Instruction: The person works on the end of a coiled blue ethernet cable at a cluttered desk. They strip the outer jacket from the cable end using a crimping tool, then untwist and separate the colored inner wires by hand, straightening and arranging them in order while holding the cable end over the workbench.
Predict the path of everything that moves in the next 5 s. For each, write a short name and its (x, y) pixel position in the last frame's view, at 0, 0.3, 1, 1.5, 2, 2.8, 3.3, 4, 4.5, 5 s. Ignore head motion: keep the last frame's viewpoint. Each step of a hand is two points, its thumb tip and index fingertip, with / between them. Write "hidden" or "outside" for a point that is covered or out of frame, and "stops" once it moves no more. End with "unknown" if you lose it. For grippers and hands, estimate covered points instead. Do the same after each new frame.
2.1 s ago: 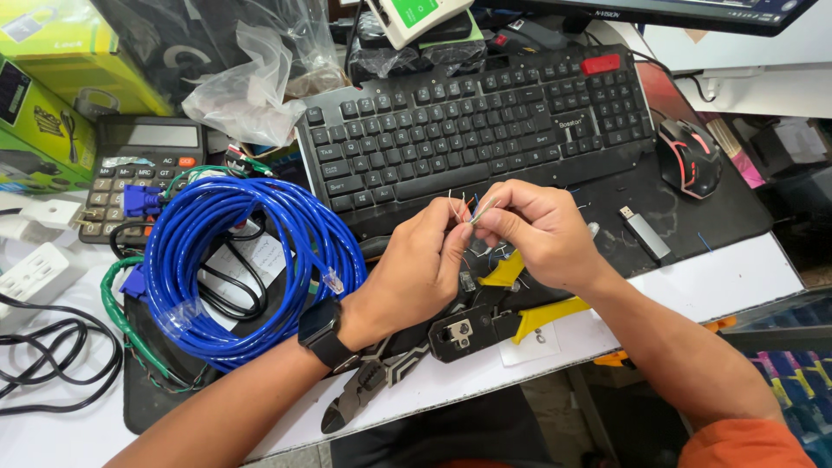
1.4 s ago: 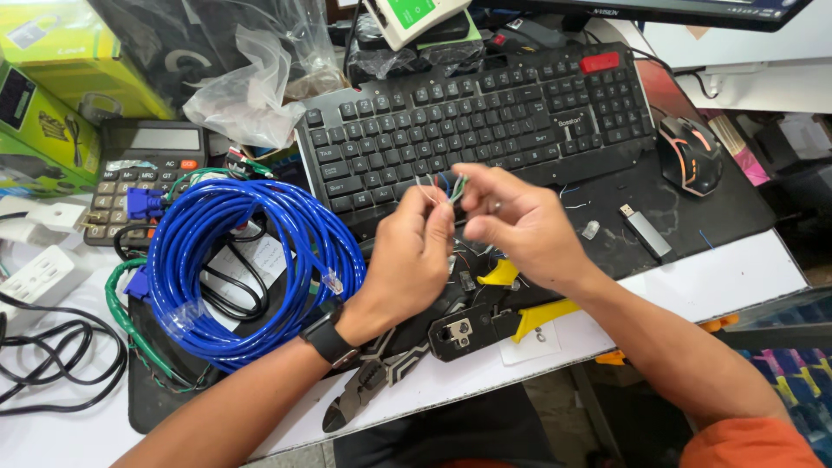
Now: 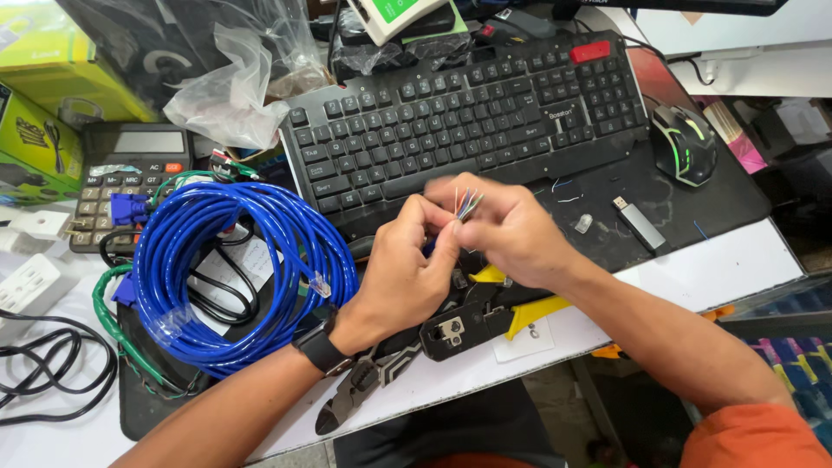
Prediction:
left hand: (459, 226)/(450, 226) (466, 225)/(455, 230) (466, 231)/(457, 235) (457, 229)/(449, 234) (466, 235)/(452, 242) (459, 228)/(450, 234) (462, 229)/(451, 237) (456, 225)/(444, 235) (463, 229)/(449, 236) (464, 211)/(458, 216)
right hand: (463, 233)/(445, 210) (465, 212)/(461, 212) (468, 208)/(477, 214) (465, 237)/(451, 222) (463, 213)/(468, 224) (455, 224)/(456, 221) (461, 198)/(472, 207) (452, 215)/(460, 219) (460, 199)/(465, 213) (465, 193)/(478, 202)

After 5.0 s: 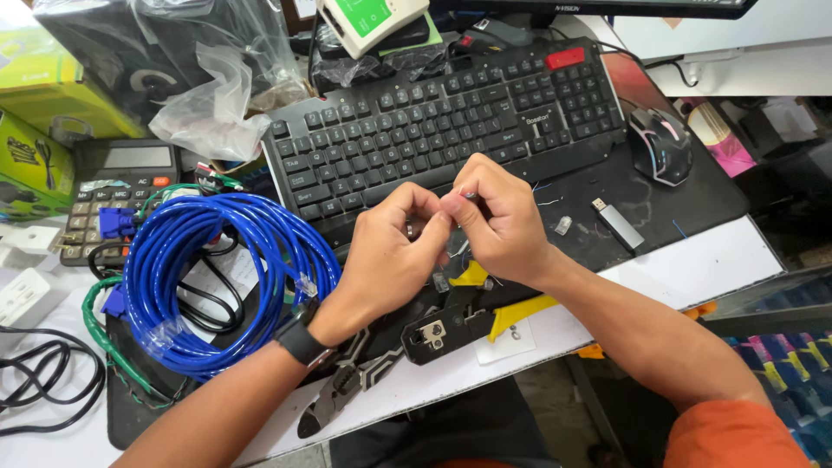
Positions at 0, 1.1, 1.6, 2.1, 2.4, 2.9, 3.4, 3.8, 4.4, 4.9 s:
left hand: (448, 216)/(443, 221) (444, 224)/(442, 218) (447, 227)/(440, 230) (434, 209)/(432, 214) (432, 217)/(423, 221) (435, 217)/(427, 219) (436, 213)/(435, 214) (436, 212)/(433, 212) (433, 213)/(439, 211) (439, 216)/(440, 220)
right hand: (448, 199)/(461, 207) (442, 207)/(453, 210) (444, 210)/(454, 212) (432, 199)/(445, 201) (427, 200)/(441, 208) (431, 198)/(442, 208) (434, 197)/(446, 205) (433, 198)/(444, 206) (435, 213)/(435, 205) (440, 190)/(450, 201)

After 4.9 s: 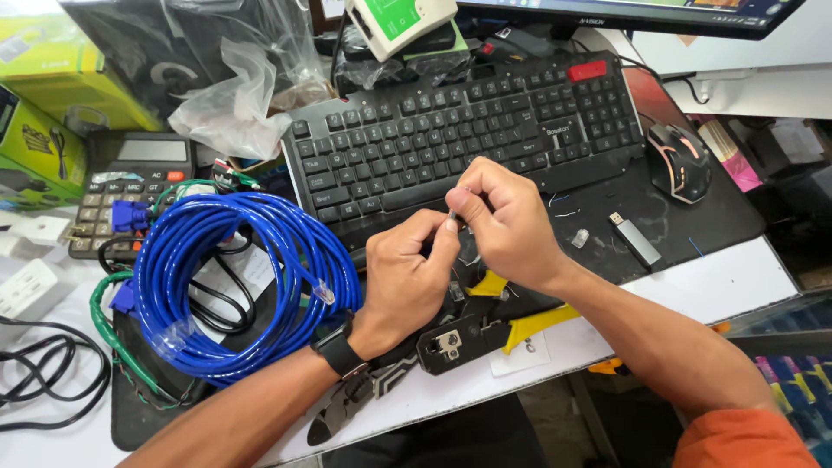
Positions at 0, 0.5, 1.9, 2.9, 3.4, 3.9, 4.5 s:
right hand: (454, 197)/(464, 208) (473, 192)/(478, 209) (473, 214)/(470, 187) (477, 208)/(481, 189) (474, 208)/(476, 179) (473, 206)/(474, 182) (481, 206)/(485, 182)

